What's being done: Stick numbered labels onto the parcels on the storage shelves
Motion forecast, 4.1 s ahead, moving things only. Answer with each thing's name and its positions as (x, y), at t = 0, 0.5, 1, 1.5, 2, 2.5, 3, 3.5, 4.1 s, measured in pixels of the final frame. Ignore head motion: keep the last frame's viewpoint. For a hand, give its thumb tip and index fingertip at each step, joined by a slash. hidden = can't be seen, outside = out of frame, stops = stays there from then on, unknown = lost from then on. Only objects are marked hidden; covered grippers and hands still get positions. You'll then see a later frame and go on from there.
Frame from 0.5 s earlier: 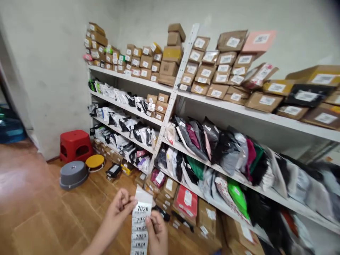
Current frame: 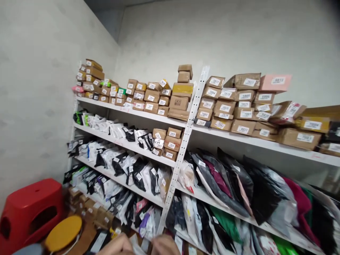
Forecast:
long strip of numbered labels: outside (152, 163) (150, 139) (157, 135) (158, 134) (160, 132) (161, 131) stops
white label 7020: (187, 246) (154, 158) (156, 128) (165, 116) (176, 114) (175, 114) (174, 113) stops
white label 7021: outside (152, 164) (153, 133) (164, 120) (166, 121) (168, 120) (168, 119) (168, 116) (169, 110)
white label 7022: outside (164, 174) (151, 137) (162, 125) (164, 125) (166, 124) (166, 124) (166, 121) (169, 115)
white label 7023: outside (163, 179) (149, 140) (160, 130) (161, 129) (164, 128) (163, 127) (165, 125) (167, 120)
white label 7024: outside (162, 184) (147, 143) (158, 133) (159, 133) (161, 131) (161, 131) (163, 128) (164, 124)

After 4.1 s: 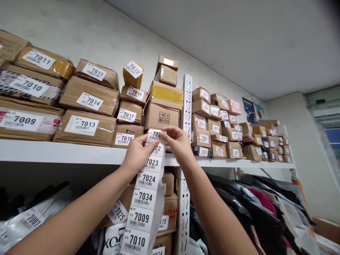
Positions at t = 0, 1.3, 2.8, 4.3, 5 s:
long strip of numbered labels: (143, 200) (145, 181) (131, 165) (131, 171) (126, 168)
white label 7022: (156, 149) (154, 117) (149, 108) (161, 105) (163, 106)
white label 7023: (152, 164) (152, 132) (149, 121) (158, 119) (160, 118)
white label 7024: (148, 180) (149, 147) (145, 134) (152, 129) (152, 129)
left hand: (161, 141)/(159, 139) (157, 119)/(154, 120) (151, 103)/(144, 117) (158, 111)/(161, 113) (159, 110)/(155, 117)
right hand: (159, 132)/(161, 130) (157, 115)/(160, 113) (151, 106)/(154, 108) (165, 103)/(167, 106) (165, 105)/(167, 106)

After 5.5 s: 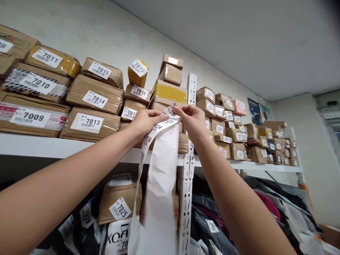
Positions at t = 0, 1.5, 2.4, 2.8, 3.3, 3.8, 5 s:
long strip of numbered labels: (142, 166) (135, 166) (143, 194) (149, 192) (151, 186) (145, 169) (140, 152)
white label 7022: (172, 111) (170, 97) stops
white label 7023: (169, 120) (163, 132) (166, 146) (167, 152) (166, 140) (161, 115) (170, 77)
white label 7024: (158, 127) (155, 141) (156, 165) (160, 164) (161, 153) (158, 128) (155, 105)
left hand: (171, 116)/(167, 116) (167, 126)/(162, 129) (165, 152)/(164, 151) (168, 148)/(164, 150) (169, 134)/(168, 135) (165, 109)/(158, 120) (156, 106)/(151, 111)
right hand: (170, 108)/(177, 111) (176, 104)/(171, 97) (176, 135)/(181, 122) (178, 137)/(184, 122) (169, 137)/(170, 134) (167, 111)/(167, 112) (176, 85)/(173, 85)

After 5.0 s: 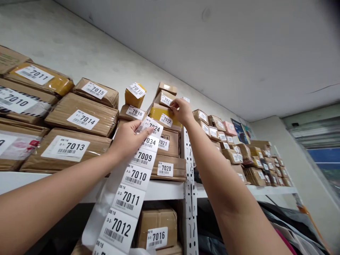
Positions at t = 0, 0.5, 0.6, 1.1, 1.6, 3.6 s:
long strip of numbered labels: (133, 188) (139, 193) (142, 194) (154, 176) (145, 168) hidden
white label 7024: (153, 127) (159, 134) (158, 130) (169, 87) (169, 87) hidden
left hand: (154, 128)/(148, 134) (156, 131)/(156, 130) (155, 127)/(154, 132) (159, 132)/(144, 142) (153, 133)/(133, 143) unknown
right hand: (173, 107)/(170, 106) (157, 131)/(158, 128) (159, 129)/(161, 126) (174, 85)/(171, 85) (172, 86)/(172, 78) unknown

